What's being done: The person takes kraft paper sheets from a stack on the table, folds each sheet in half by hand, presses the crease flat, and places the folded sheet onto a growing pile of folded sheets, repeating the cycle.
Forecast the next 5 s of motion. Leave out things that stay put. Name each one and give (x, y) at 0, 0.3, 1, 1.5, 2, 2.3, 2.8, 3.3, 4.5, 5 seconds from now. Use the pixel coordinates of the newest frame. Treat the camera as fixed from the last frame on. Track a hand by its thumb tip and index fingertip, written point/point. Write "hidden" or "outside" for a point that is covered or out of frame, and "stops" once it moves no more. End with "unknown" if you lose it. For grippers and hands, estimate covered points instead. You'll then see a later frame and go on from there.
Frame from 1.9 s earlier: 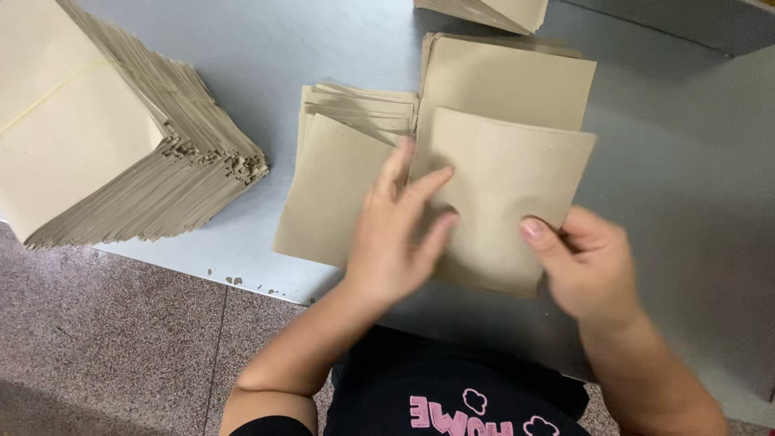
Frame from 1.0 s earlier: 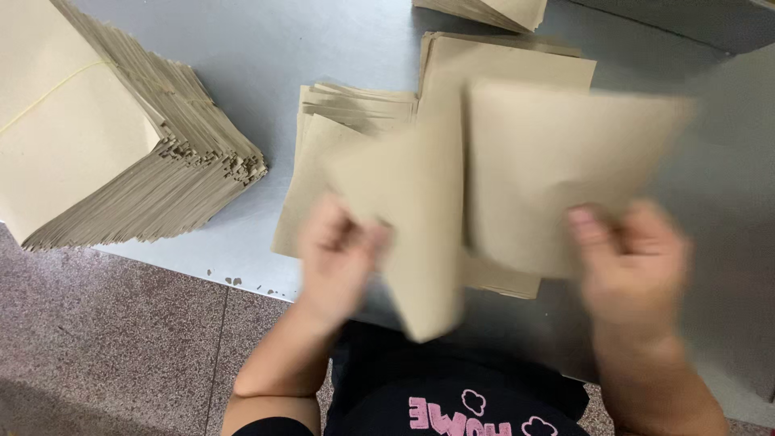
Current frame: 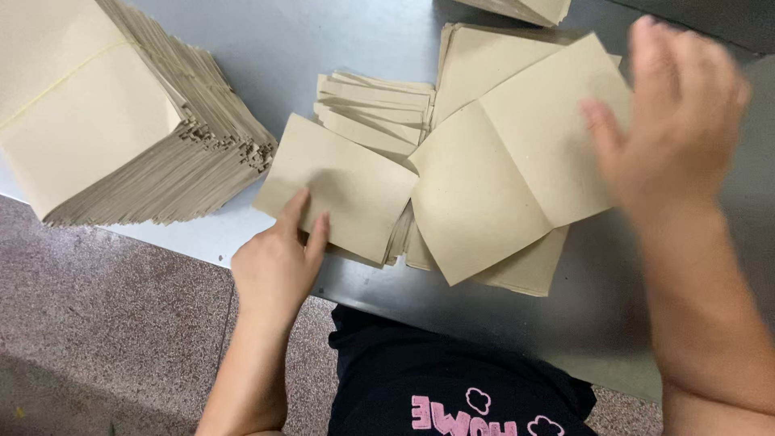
kraft paper sheet: (518, 163) (533, 145) (555, 144) (528, 166) (504, 212) (539, 215) (527, 232) (524, 299) (329, 198) (357, 188)
left hand: (326, 217)/(305, 190) (383, 260)/(399, 239) (423, 259)/(435, 242) (465, 237)/(478, 196) (484, 255)/(469, 155) (493, 237)/(501, 198) (469, 231)/(473, 206) (474, 318)/(427, 320) (291, 234)/(292, 222) (315, 147)/(318, 94)
right hand: (576, 124)/(611, 68) (451, 246)/(473, 180) (481, 265)/(498, 206) (519, 275)/(518, 223) (553, 238)/(586, 195) (554, 233)/(631, 140) (572, 225)/(567, 203) (564, 230)/(577, 240) (479, 287)/(475, 242) (482, 279)/(476, 240)

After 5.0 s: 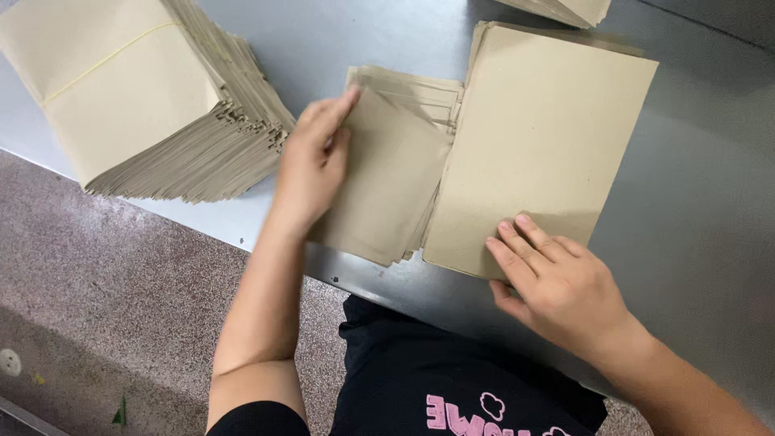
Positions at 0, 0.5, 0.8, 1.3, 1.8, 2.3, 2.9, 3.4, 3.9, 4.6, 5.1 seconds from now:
kraft paper sheet: (539, 157) (539, 157) (542, 154) (544, 153) (537, 143) (553, 213) (554, 225) (532, 315) (385, 173) stops
left hand: (341, 137)/(348, 85) (432, 257)/(445, 218) (448, 266)/(451, 254) (463, 269)/(447, 254) (467, 250)/(428, 137) (506, 222)/(509, 195) (501, 227)/(510, 211) (531, 286)/(542, 274) (336, 214)/(335, 218) (403, 256)/(410, 189) (450, 271)/(459, 242)
right hand: (498, 279)/(495, 239) (505, 274)/(504, 245) (499, 274)/(502, 245) (498, 279)/(503, 260) (540, 282)/(538, 272) (595, 220)/(609, 185) (573, 229)/(599, 199) (532, 256)/(550, 252) (539, 231)/(562, 200) (488, 283)/(495, 253) (496, 275)/(504, 268)

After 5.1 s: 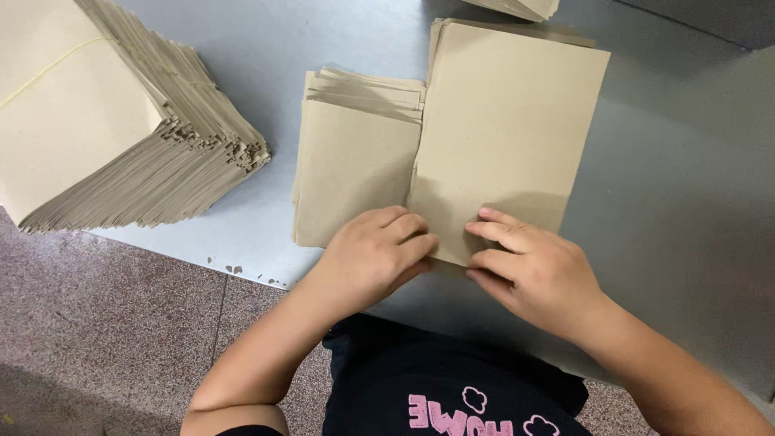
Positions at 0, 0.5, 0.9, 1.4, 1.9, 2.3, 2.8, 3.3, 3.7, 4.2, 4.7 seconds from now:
kraft paper sheet: (506, 154) (504, 153) (504, 152) (496, 146) (511, 227) (494, 244) (491, 318) (361, 170) (345, 171) stops
left hand: (427, 274)/(433, 244) (415, 262)/(420, 250) (411, 266)/(422, 247) (457, 244)/(413, 135) (490, 244)/(478, 200) (460, 271)/(447, 240) (490, 316)/(466, 312) (302, 220)/(292, 243) (369, 249)/(362, 204) (412, 258)/(413, 249) (415, 260)/(415, 253)
right hand: (472, 273)/(480, 266) (474, 269)/(480, 263) (473, 269)/(479, 261) (489, 272)/(485, 258) (549, 225)/(555, 193) (537, 247)/(531, 235) (497, 276)/(515, 272) (484, 250)/(499, 220) (458, 281)/(462, 245) (469, 265)/(469, 253) (462, 273)/(467, 254)

